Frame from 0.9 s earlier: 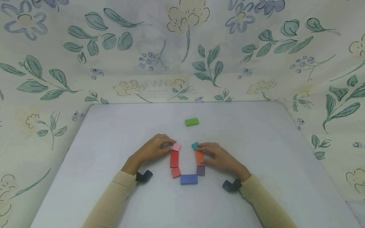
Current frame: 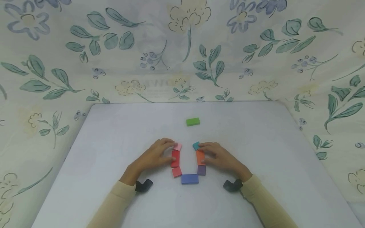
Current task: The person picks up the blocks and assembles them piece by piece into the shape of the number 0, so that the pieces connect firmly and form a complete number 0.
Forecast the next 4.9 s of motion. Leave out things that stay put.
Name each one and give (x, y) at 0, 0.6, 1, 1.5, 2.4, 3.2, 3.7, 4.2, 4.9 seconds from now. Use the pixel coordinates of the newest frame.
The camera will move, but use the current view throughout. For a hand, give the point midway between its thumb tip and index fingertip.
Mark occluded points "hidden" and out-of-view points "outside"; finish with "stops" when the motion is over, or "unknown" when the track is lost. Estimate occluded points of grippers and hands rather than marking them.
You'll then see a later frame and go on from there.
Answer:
green rectangular block: (193, 122) (193, 122) (193, 122) (193, 122) (194, 122) (194, 122) (191, 124) (189, 131) (187, 139)
left hand: (167, 151) (167, 154) (167, 153) (167, 132) (179, 122) (179, 123) (176, 124) (174, 130) (172, 137)

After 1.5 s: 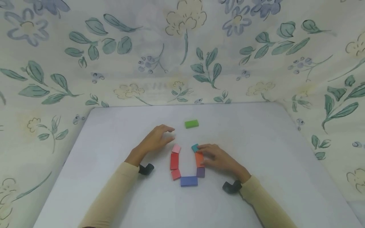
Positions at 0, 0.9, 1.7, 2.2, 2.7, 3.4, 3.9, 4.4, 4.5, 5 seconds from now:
green rectangular block: (192, 124) (192, 124) (192, 124) (189, 126) (188, 133) (186, 141) stops
left hand: (165, 134) (178, 124) (178, 125) (175, 127) (173, 133) (171, 139) (171, 140) (175, 138) (176, 138) (178, 141)

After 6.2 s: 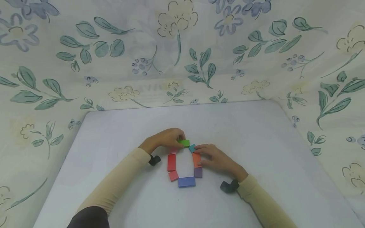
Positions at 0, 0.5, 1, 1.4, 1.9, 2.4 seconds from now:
left hand: (175, 144) (175, 144) (175, 144) (176, 144) (173, 138) (162, 137)

